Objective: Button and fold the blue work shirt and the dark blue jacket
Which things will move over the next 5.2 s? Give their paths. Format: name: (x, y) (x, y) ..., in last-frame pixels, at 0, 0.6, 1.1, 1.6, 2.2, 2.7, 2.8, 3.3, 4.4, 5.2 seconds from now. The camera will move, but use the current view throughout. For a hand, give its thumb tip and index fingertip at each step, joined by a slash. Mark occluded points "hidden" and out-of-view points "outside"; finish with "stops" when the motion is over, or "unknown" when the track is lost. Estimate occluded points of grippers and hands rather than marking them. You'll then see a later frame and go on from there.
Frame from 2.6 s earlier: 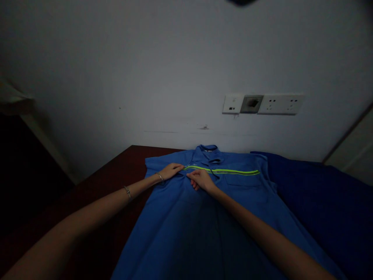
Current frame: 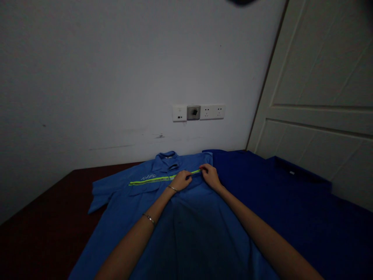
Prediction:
left hand: (191, 178)/(194, 177) (190, 171)/(191, 175) (189, 173)/(191, 174) (192, 172)/(194, 173) (192, 171)/(194, 171) (192, 170)/(194, 172) (192, 168)/(193, 173) (192, 172)/(193, 172) stops
right hand: (204, 171)/(199, 169) (201, 182)/(197, 180) (198, 180)/(198, 181) (198, 177)/(198, 178) (197, 173)/(197, 175) (197, 174)/(197, 175) (197, 173)/(197, 175) (197, 174)/(196, 175) stops

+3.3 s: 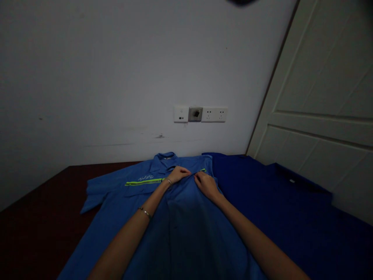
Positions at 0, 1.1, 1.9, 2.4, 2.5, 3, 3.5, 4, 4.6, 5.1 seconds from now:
left hand: (190, 175)/(191, 175) (192, 175)/(192, 175) (192, 176)/(193, 176) (192, 177)/(193, 177) (192, 177)/(193, 177) (193, 176)/(193, 176) (193, 178)/(193, 178) (194, 178)/(193, 179) (194, 181)/(193, 181) (196, 182)/(194, 182)

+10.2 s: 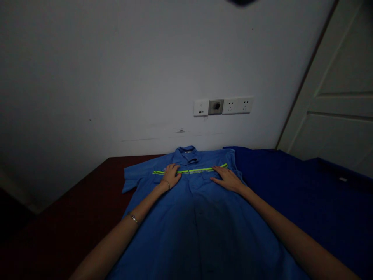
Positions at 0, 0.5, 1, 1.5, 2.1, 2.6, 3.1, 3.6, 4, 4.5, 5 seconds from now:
left hand: (181, 173)/(180, 168) (187, 189)/(191, 187) (189, 191)/(193, 187) (190, 191)/(193, 190) (195, 185)/(195, 186) (194, 184)/(196, 185) (193, 185)/(194, 183) (193, 186)/(193, 183) (192, 186)/(192, 181) stops
right hand: (212, 179)/(212, 168) (192, 191)/(195, 187) (203, 187)/(200, 188) (204, 185)/(201, 187) (203, 187)/(197, 190) (201, 186)/(196, 187) (201, 185)/(197, 188) (198, 186)/(196, 187) stops

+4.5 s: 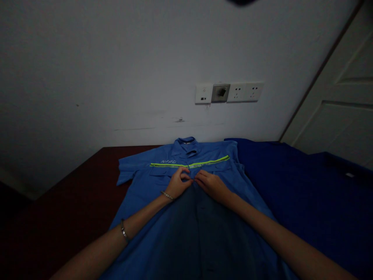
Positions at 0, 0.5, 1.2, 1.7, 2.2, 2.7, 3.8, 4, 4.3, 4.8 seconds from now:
left hand: (193, 182)/(189, 173) (190, 182)/(189, 174) (193, 182)/(189, 173) (191, 182)/(188, 174) (191, 181)/(187, 174) (192, 180)/(191, 178) stops

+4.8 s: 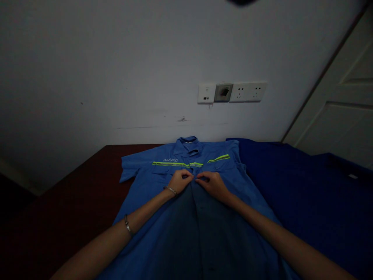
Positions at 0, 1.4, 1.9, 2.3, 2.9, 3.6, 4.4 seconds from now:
light blue work shirt with neon stripe: (198, 208) (198, 209) (198, 209) (198, 208) (194, 202) (195, 212) (195, 218)
left hand: (193, 177)/(194, 180) (195, 180)/(195, 179) (195, 181)/(195, 179) (192, 174)/(193, 168) (190, 172)/(192, 163) (192, 206)/(192, 206) (193, 204)/(193, 203)
right hand: (197, 181)/(195, 179) (197, 180)/(195, 178) (197, 182)/(195, 178) (200, 178)/(198, 168) (198, 172)/(197, 163) (196, 211)/(197, 203) (201, 208)/(199, 206)

